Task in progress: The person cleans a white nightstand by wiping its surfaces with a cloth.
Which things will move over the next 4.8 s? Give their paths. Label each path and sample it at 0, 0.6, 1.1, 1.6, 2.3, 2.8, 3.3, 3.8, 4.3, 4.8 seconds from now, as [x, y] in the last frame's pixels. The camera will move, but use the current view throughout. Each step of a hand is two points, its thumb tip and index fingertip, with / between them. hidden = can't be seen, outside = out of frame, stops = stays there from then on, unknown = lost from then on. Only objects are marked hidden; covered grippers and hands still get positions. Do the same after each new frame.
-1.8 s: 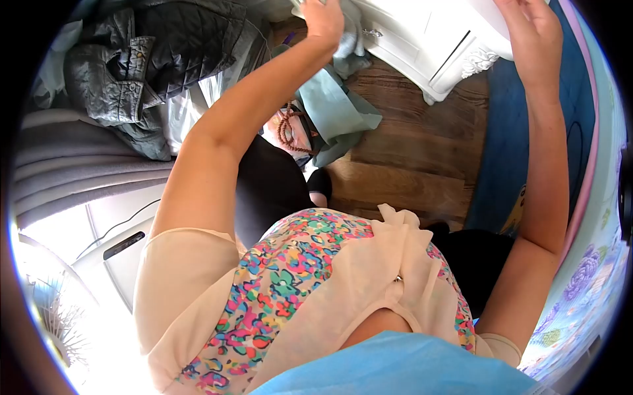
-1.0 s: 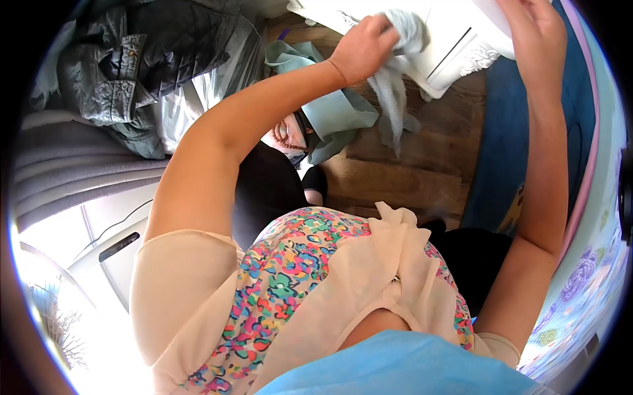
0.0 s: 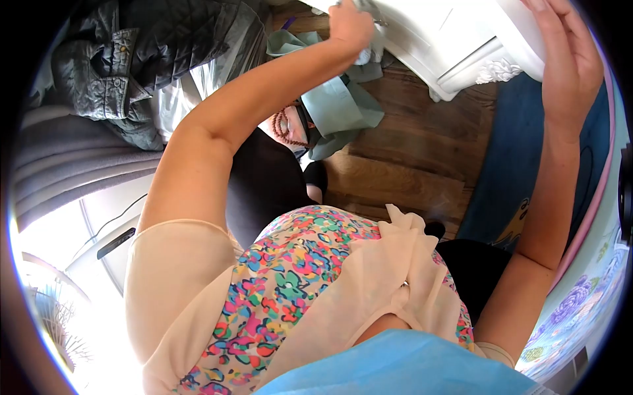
light grey cleaning cloth: [371, 44] [339, 28] [329, 21] [346, 35] [367, 57] [341, 49] [317, 23] [313, 19] [318, 22] [317, 31]
white nightstand: [440, 25] [440, 25] [440, 25] [440, 25] [440, 25] [440, 25] [440, 25] [440, 25] outside [465, 20]
left hand: [366, 21]/[361, 17] outside [310, 0]/outside [336, 23]/[334, 16] [356, 43]/[357, 34] [321, 27]/[318, 20] outside outside outside [302, 3]/outside
right hand: [538, 2]/[529, 8] outside [538, 8]/outside [543, 7]/[531, 3] [500, 39]/[522, 5] [516, 58]/[523, 8] [512, 48]/outside [521, 57]/outside unknown

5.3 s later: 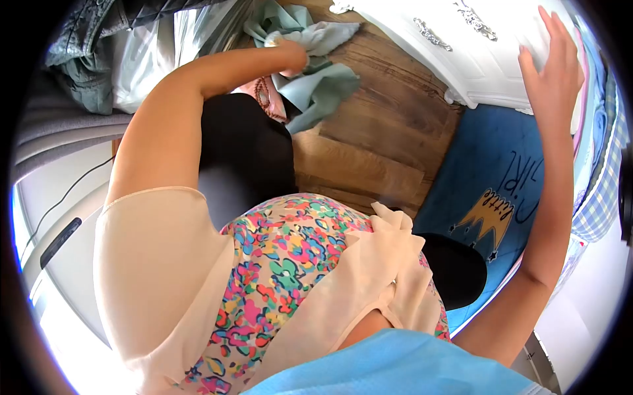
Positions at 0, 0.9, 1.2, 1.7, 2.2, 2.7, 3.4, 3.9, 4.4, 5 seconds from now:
light grey cleaning cloth: [318, 39] outside outside [325, 12] [318, 6] outside outside outside outside outside
left hand: [284, 67]/[288, 66] outside outside outside outside outside outside outside unknown
right hand: [531, 43]/[542, 12] [536, 51]/[560, 27] [548, 75]/[571, 58] [558, 104]/[578, 86] [563, 112]/[581, 84] outside outside outside outside outside

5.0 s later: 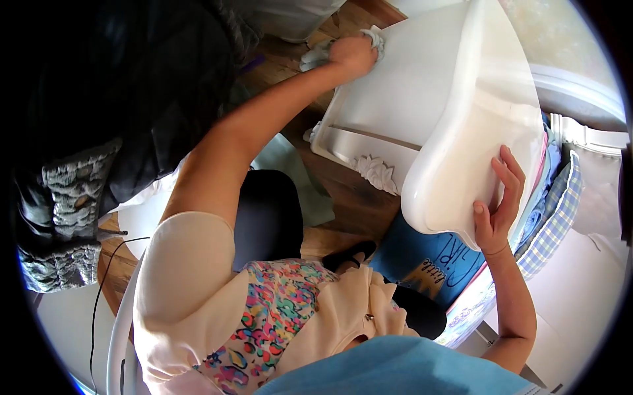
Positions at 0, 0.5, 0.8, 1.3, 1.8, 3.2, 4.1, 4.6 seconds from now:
light grey cleaning cloth: [362, 44] [374, 30] [371, 32] [329, 70] [295, 103] [301, 123] [296, 134] [320, 102]
left hand: [373, 51]/[368, 47] [372, 34]/[377, 29] [373, 35]/[372, 30] [326, 89]/[340, 87] [303, 119]/[321, 108] [308, 116]/[306, 105] [303, 150]/[306, 135] [337, 85]/[338, 75]
right hand: [473, 199]/[494, 160] [476, 199]/[494, 161] [478, 197]/[497, 159] [490, 197]/[499, 161] [489, 193]/[502, 157] [493, 191]/[506, 152] [494, 188]/[504, 149] [499, 184]/[505, 150]

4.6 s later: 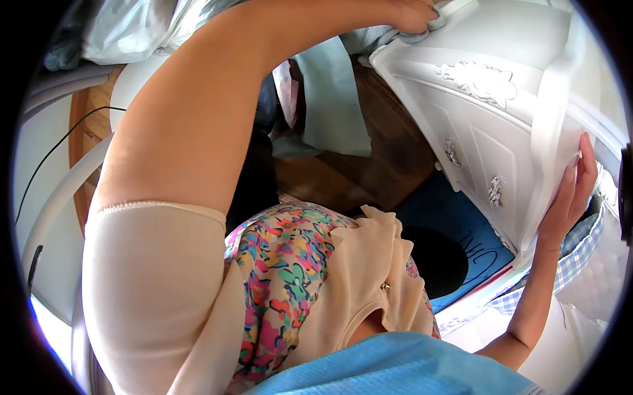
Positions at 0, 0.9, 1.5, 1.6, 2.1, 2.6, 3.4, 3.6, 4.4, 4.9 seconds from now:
light grey cleaning cloth: [396, 35] [405, 31] [386, 26] [387, 26] [393, 25] [386, 63] [380, 81] [389, 88] [392, 98] [371, 81]
left hand: [420, 25]/[423, 18] [409, 34]/[414, 30] [464, 1]/outside outside [424, 21]/[426, 20] [381, 58]/[390, 57] [375, 86]/[372, 76] [385, 94]/[381, 82] [384, 103]/[389, 97] [367, 77]/[372, 69]
right hand: [571, 165]/[581, 135] [571, 167]/[582, 135] [572, 169]/[580, 138] [572, 169]/[580, 137] [566, 171]/[579, 138] [563, 172]/[574, 148] [530, 211]/[548, 206] [524, 203]/[543, 201] [507, 204]/[531, 207] [511, 202]/[530, 208]

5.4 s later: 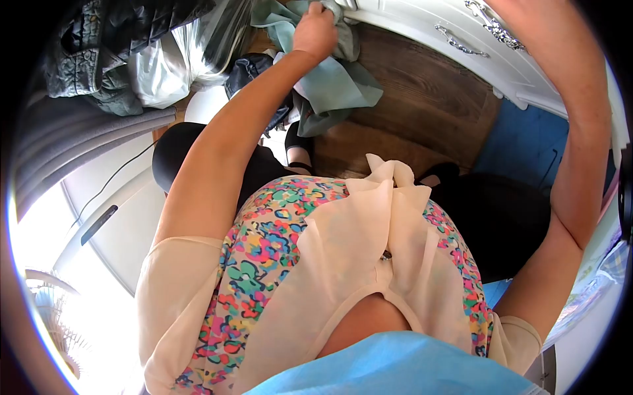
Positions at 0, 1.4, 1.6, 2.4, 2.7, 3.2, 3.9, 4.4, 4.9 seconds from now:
light grey cleaning cloth: [338, 28] [369, 30] [380, 30] [314, 9] [285, 8] [320, 2] [321, 46] [299, 25] outside
left hand: [330, 27]/[327, 16] [369, 44]/[366, 32] [383, 45]/[380, 35] [295, 8]/outside outside outside [298, 23]/[292, 6] outside outside

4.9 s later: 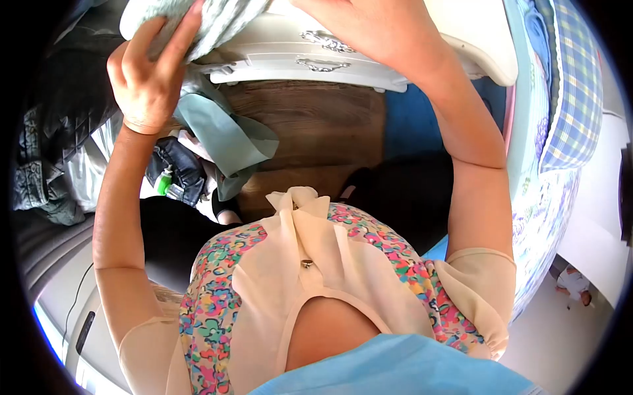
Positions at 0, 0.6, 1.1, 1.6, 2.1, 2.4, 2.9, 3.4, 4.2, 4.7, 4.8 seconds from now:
light grey cleaning cloth: [193, 22] [225, 65] [219, 52] [215, 51] [249, 97] [248, 92] [263, 91] [259, 92] [232, 96] [233, 80] [228, 76]
left hand: [172, 53]/[196, 28] [216, 92]/[210, 65] [215, 75]/[197, 48] [219, 78]/[209, 51] [245, 108]/[237, 95] [246, 97]/[239, 88] [257, 98]/[256, 90] [272, 96]/[268, 89] [212, 90]/[205, 82] [216, 51]/[215, 54] [215, 45]/[215, 47]
right hand: outside outside outside outside [264, 1]/outside outside outside outside outside outside outside

